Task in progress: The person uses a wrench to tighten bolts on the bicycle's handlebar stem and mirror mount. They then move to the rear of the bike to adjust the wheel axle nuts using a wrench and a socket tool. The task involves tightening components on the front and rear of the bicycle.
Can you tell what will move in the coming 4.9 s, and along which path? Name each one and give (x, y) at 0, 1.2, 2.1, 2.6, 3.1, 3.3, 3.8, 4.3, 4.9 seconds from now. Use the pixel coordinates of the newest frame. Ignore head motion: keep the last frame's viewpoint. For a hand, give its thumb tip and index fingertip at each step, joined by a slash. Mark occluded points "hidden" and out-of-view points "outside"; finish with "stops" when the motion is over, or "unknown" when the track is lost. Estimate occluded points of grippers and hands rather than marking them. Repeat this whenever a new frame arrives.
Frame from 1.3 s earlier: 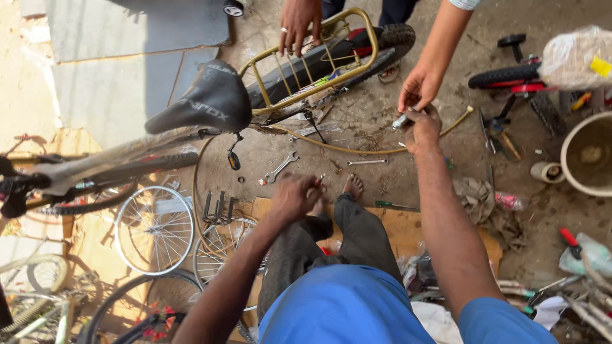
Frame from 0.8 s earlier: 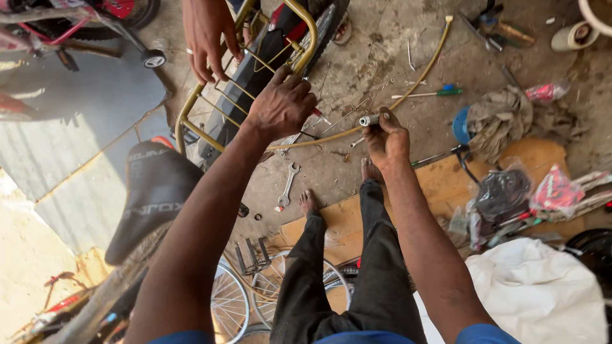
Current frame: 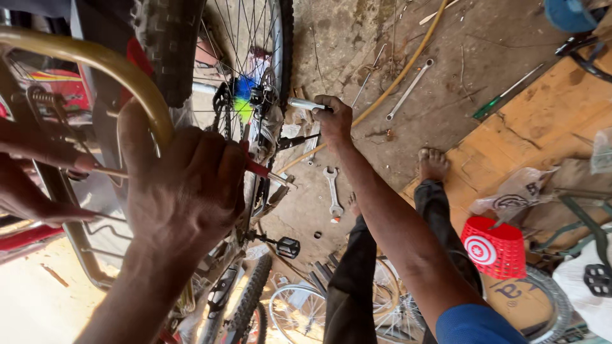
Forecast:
silver metal cylindrical peg: (306, 105) (298, 103) (300, 100) (304, 101) (304, 104) (305, 103) (305, 98) (299, 101) (292, 107)
left hand: (238, 140)/(226, 163) (248, 124)/(226, 149) (234, 130)/(222, 156) (247, 131)/(232, 156) (258, 131)/(234, 157) (253, 129)/(235, 155) (252, 118)/(233, 146) (253, 122)/(235, 150) (241, 129)/(233, 137)
right hand: (314, 112)/(314, 101) (305, 96)/(299, 97) (307, 97)/(306, 93) (307, 91)/(305, 91) (306, 97)/(305, 106) (305, 96)/(302, 102) (305, 91)/(303, 101) (301, 100)/(298, 107) (288, 119)/(291, 118)

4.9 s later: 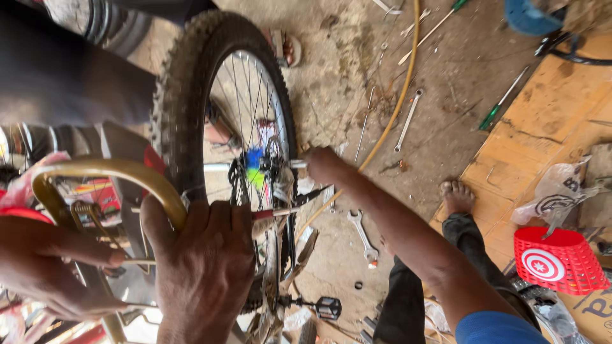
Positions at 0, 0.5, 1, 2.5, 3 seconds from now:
silver metal cylindrical peg: (300, 164) (313, 168) (333, 174) hidden hidden
left hand: (239, 215)/(233, 223) (243, 203)/(239, 212) (233, 217)/(219, 230) outside outside
right hand: (307, 163)/(309, 161) (312, 157)/(311, 156) (474, 227)/(476, 220) unknown

